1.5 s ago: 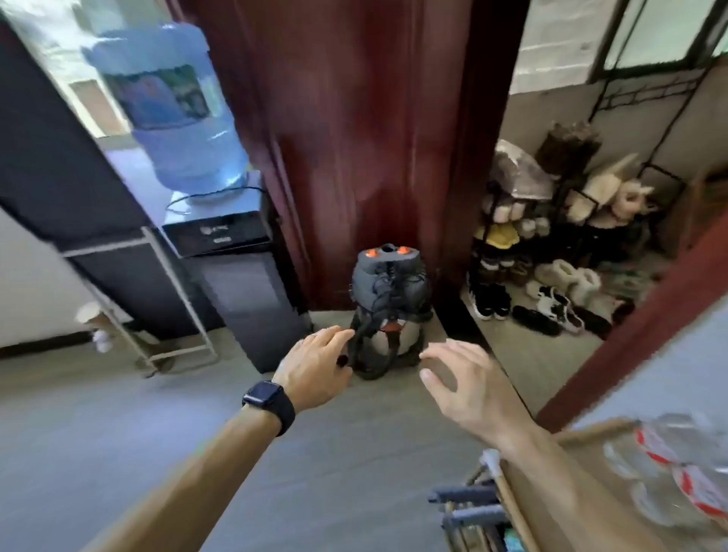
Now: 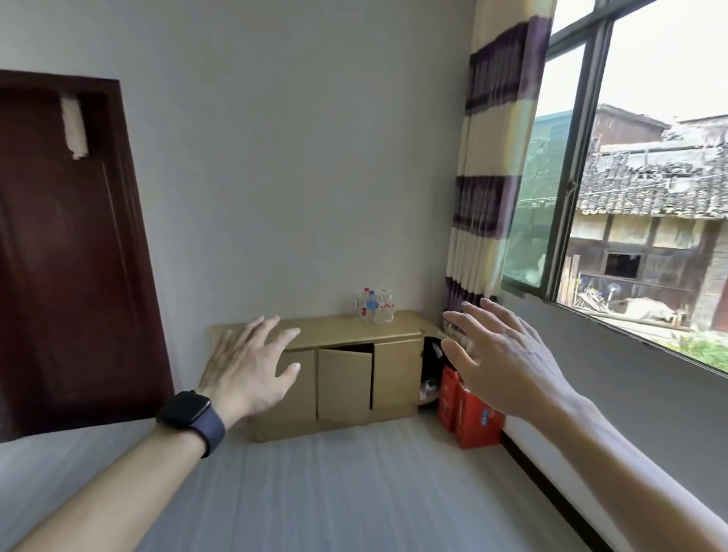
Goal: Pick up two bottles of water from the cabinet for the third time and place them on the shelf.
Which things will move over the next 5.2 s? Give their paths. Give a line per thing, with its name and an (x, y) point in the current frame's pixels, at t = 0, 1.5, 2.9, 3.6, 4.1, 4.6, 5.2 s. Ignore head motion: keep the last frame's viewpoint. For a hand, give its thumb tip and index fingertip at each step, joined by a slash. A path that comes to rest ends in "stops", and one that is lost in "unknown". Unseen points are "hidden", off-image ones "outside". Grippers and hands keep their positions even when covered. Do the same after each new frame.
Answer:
white-capped clear water bottle: hidden (381, 264) hidden (401, 290) (441, 292) (435, 342) (422, 369)
white-capped clear water bottle: hidden (386, 257) (388, 300) (416, 288) (431, 287) (375, 334) (352, 360)
left hand: (299, 360)/(297, 322) (366, 255)/(364, 250) (378, 288)/(380, 290) (406, 278)/(404, 278) (438, 274)/(439, 272) (427, 306)/(435, 306) (412, 315)/(424, 324)
right hand: (447, 339)/(446, 306) (404, 247)/(405, 243) (388, 289)/(393, 291) (421, 280)/(426, 282) (440, 279)/(443, 281) (387, 311)/(384, 311) (364, 320)/(355, 315)

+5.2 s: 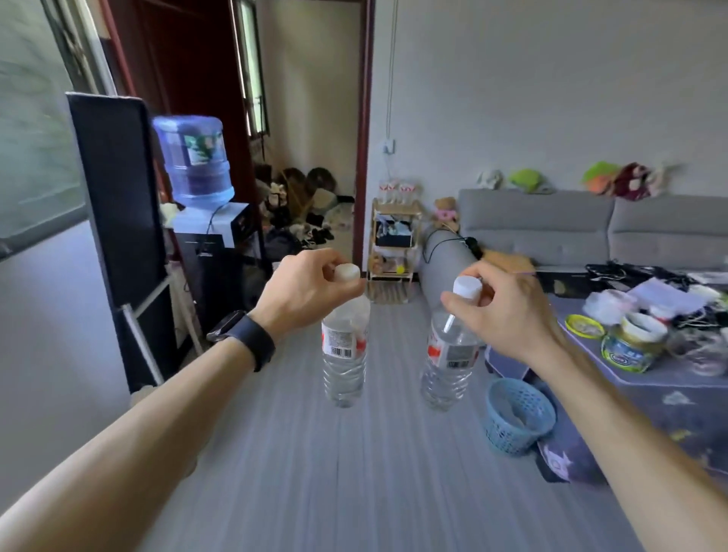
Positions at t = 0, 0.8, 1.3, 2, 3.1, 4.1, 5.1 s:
white-capped clear water bottle: (345, 339) (372, 239) (364, 200) (380, 180) (398, 182) (405, 185) (405, 186)
white-capped clear water bottle: (452, 346) (410, 237) (397, 206) (412, 182) stops
left hand: (365, 279)/(350, 276) (381, 204)/(374, 204) (373, 174)/(368, 174) (387, 159)/(382, 159) (402, 173)/(401, 173) (409, 177)/(406, 176) (409, 180)/(406, 179)
right hand: (446, 295)/(464, 293) (407, 206)/(411, 206) (398, 182)/(402, 182) (412, 164)/(414, 164) (413, 170)/(416, 171) (413, 177)/(414, 178) (414, 178)/(415, 179)

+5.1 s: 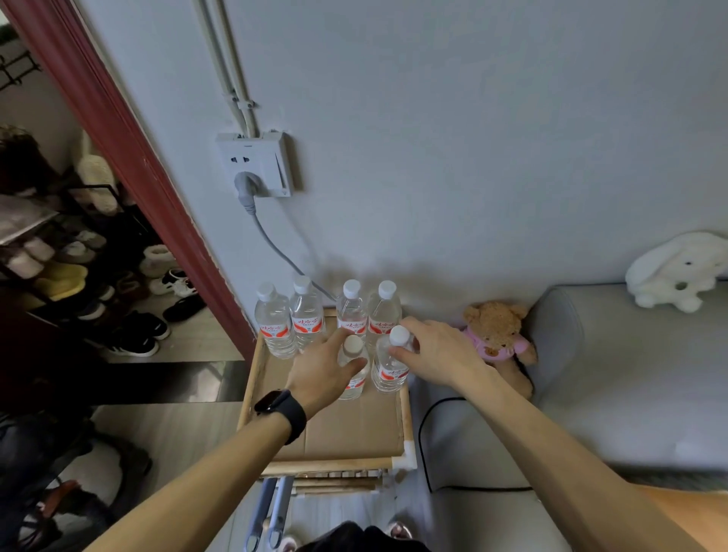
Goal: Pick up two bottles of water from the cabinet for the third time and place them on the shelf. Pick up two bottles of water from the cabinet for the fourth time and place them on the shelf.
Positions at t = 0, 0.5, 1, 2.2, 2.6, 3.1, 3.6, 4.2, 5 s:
white-capped clear water bottle: (353, 369) (353, 350) (353, 343) (353, 347) (353, 347) hidden hidden hidden hidden
white-capped clear water bottle: (391, 360) (386, 346) (386, 344) (387, 346) (387, 346) hidden hidden hidden hidden
left hand: (367, 358)/(357, 333) (364, 331)/(359, 316) (370, 355)/(336, 309) (340, 387)/(322, 364) (278, 481)/(275, 475) unknown
right hand: (389, 345)/(399, 328) (383, 325)/(391, 316) (372, 365)/(391, 330) (399, 388)/(402, 383) (342, 434)/(336, 424) unknown

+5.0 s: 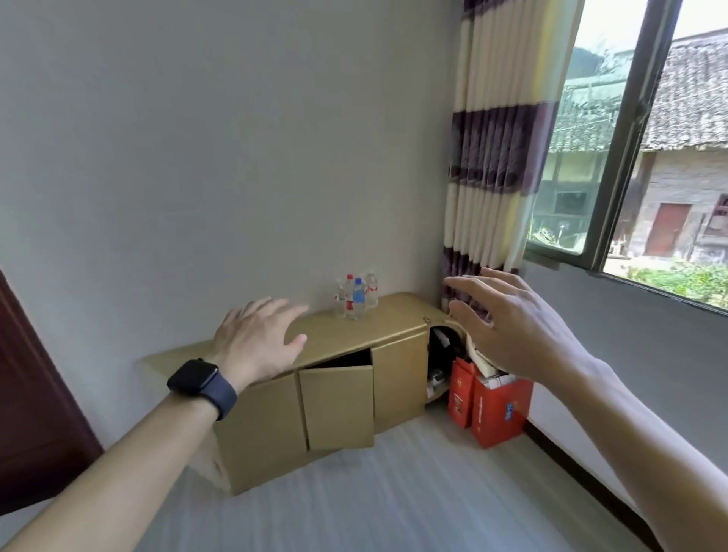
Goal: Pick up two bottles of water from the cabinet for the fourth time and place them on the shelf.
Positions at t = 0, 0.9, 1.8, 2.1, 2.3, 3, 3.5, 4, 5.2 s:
white-capped clear water bottle: hidden (362, 286) (362, 286) (362, 283) (363, 293) (387, 305) (394, 311) (400, 317) outside
white-capped clear water bottle: (371, 291) (371, 291) (371, 291) (370, 291) (369, 297) (406, 304) (405, 307) (433, 336) outside
left hand: (306, 332)/(307, 301) (364, 268)/(364, 259) (374, 286)/(374, 285) (366, 268)/(366, 266) (364, 272)/(359, 272) (387, 278)/(380, 281) (397, 283)/(392, 288) (407, 303)/(404, 300) outside
right hand: (455, 304)/(448, 276) (412, 253)/(409, 247) (392, 283)/(390, 287) (373, 267)/(371, 266) (368, 268)/(369, 271) (401, 275)/(407, 275) (399, 278)/(405, 281) (432, 308)/(437, 309) outside

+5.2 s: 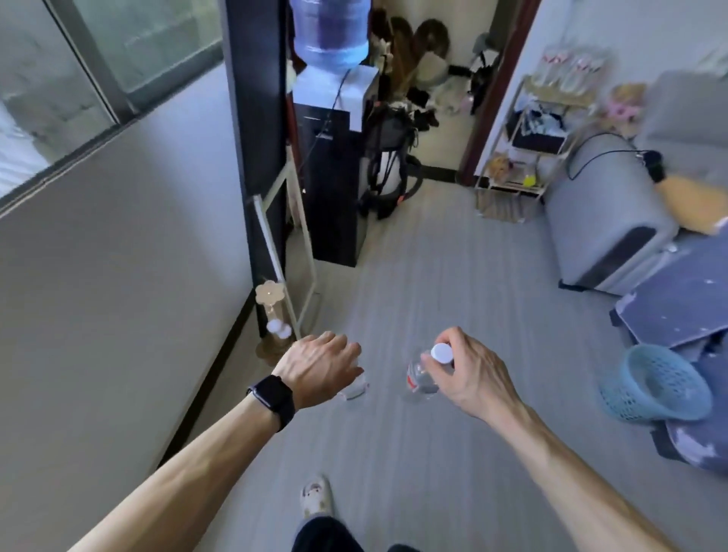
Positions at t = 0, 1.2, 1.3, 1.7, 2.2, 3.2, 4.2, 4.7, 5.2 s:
white-capped clear water bottle: (353, 382) (522, 51) (522, 46) (546, 14) (572, 14) (570, 25) stops
white-capped clear water bottle: (425, 371) (566, 95) (566, 86) (573, 49) (595, 48) (572, 52) (567, 63) stops
left hand: (362, 366)/(349, 354) (527, 43)/(513, 47) (529, 39)/(520, 41) (549, 16)/(541, 18) (570, 18)/(562, 19) (569, 37)/(560, 39) (561, 57)/(551, 45) stops
right hand: (425, 355)/(444, 350) (576, 61)/(587, 66) (575, 52)/(585, 57) (585, 22)/(594, 28) (598, 27)/(606, 30) (579, 31)/(580, 37) (566, 56)/(572, 48) stops

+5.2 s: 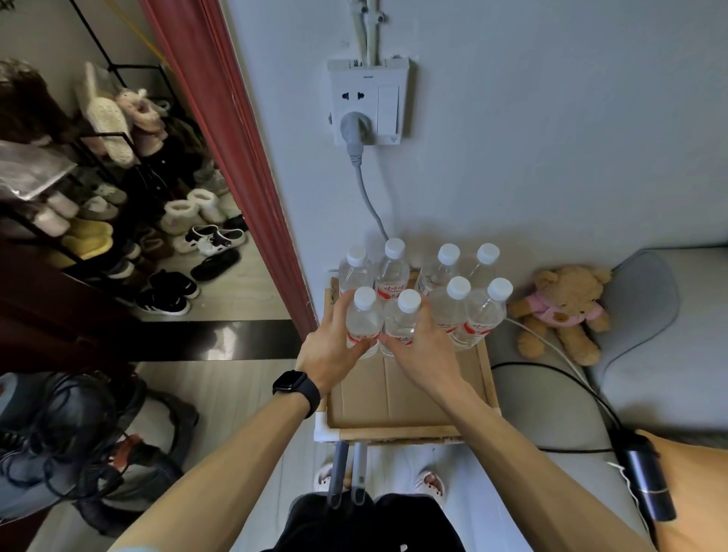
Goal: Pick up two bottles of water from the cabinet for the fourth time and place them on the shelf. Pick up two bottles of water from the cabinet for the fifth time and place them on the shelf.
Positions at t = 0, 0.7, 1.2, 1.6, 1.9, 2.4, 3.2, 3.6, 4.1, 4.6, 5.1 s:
white-capped clear water bottle: (364, 321) (366, 308) (364, 306) (360, 305) (361, 306) (364, 309) (376, 363) hidden hidden hidden hidden
left hand: (378, 337)/(353, 291) (375, 342)/(333, 284) (365, 336)/(341, 288) (364, 338)/(342, 291) (365, 341)/(341, 288) (357, 351)/(345, 290) outside unknown
right hand: (378, 330)/(409, 292) (377, 320)/(414, 273) (383, 315)/(410, 281) (380, 316)/(400, 280) (382, 315)/(414, 267) (411, 343)/(418, 314) outside/(226, 543) unknown

